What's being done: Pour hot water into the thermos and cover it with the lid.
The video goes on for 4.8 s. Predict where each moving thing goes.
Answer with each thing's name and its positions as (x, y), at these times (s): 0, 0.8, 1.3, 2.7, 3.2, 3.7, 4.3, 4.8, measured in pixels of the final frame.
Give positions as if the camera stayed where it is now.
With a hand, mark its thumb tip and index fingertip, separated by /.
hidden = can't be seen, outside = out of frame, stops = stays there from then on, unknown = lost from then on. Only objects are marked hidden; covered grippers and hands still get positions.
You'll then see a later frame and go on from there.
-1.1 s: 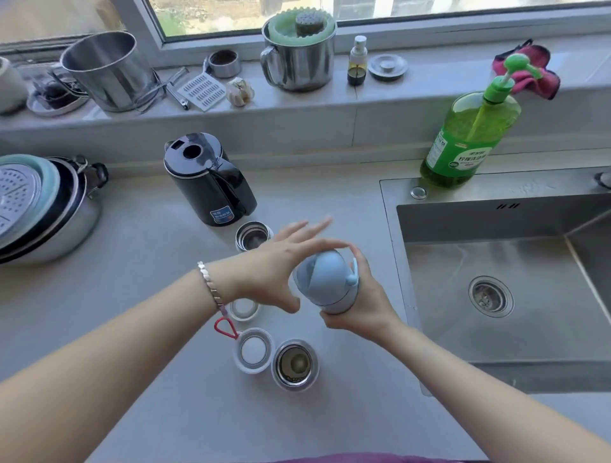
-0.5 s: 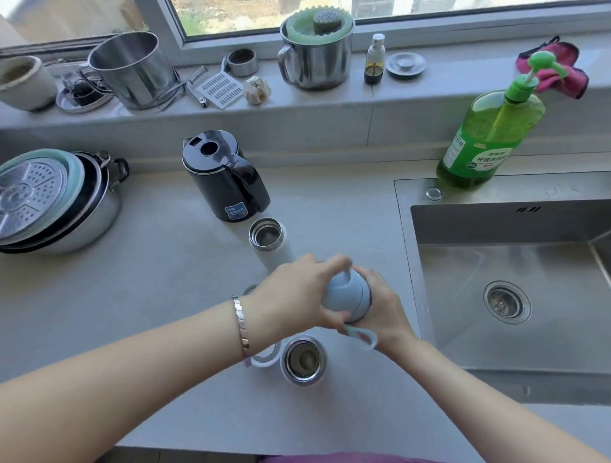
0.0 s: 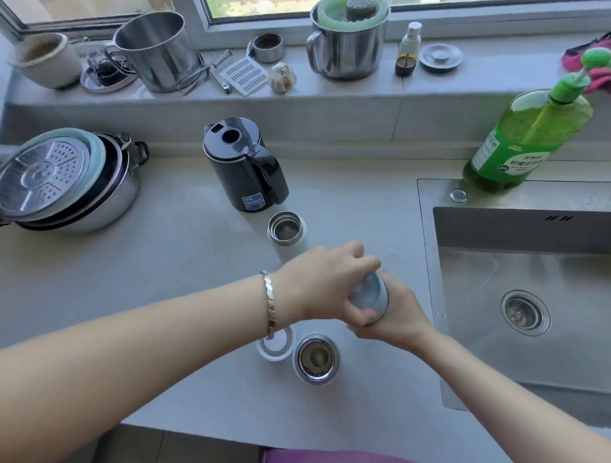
light blue thermos with domed lid: (368, 298) (351, 277) stops
white domed lid with red strap: (276, 344) (273, 323) (279, 331) (313, 361) (307, 341) (320, 352) (296, 366) (301, 337)
short white thermos body: (316, 359) (316, 359) (316, 359) (329, 373) (343, 354) (357, 347) (323, 370) (310, 360)
left hand: (374, 304)/(370, 266) (276, 383)/(280, 309) (308, 346)/(289, 296) (331, 389)/(322, 333) (333, 385)/(324, 294) (297, 351)/(346, 356) (264, 380)/(299, 379) (295, 361)/(322, 312)
right hand: (350, 326)/(354, 283) (337, 308)/(354, 263) (312, 377)/(308, 308) (313, 387)/(311, 333) (311, 364)/(323, 305) (321, 374)/(327, 308) (299, 397)/(291, 349) (299, 351)/(300, 324)

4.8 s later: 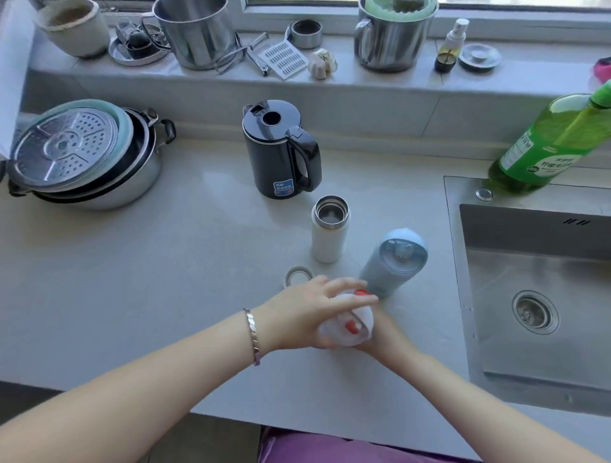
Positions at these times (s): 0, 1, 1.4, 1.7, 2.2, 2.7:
white domed lid with red strap: (347, 320) (330, 309) stops
short white thermos body: (350, 345) (322, 331) stops
small white screw lid: (299, 278) (301, 285) (333, 231) (354, 183) (329, 211) (328, 212)
left hand: (341, 343)/(371, 295) (305, 298)/(309, 262) (349, 263)/(345, 193) (328, 248)/(298, 186) (336, 242)/(331, 209) (335, 243)/(332, 209)
right hand: (335, 336)/(335, 310) (358, 326)/(330, 275) (306, 216)/(309, 190) (324, 207)/(330, 170) (321, 225)/(300, 190) (320, 224)/(313, 179)

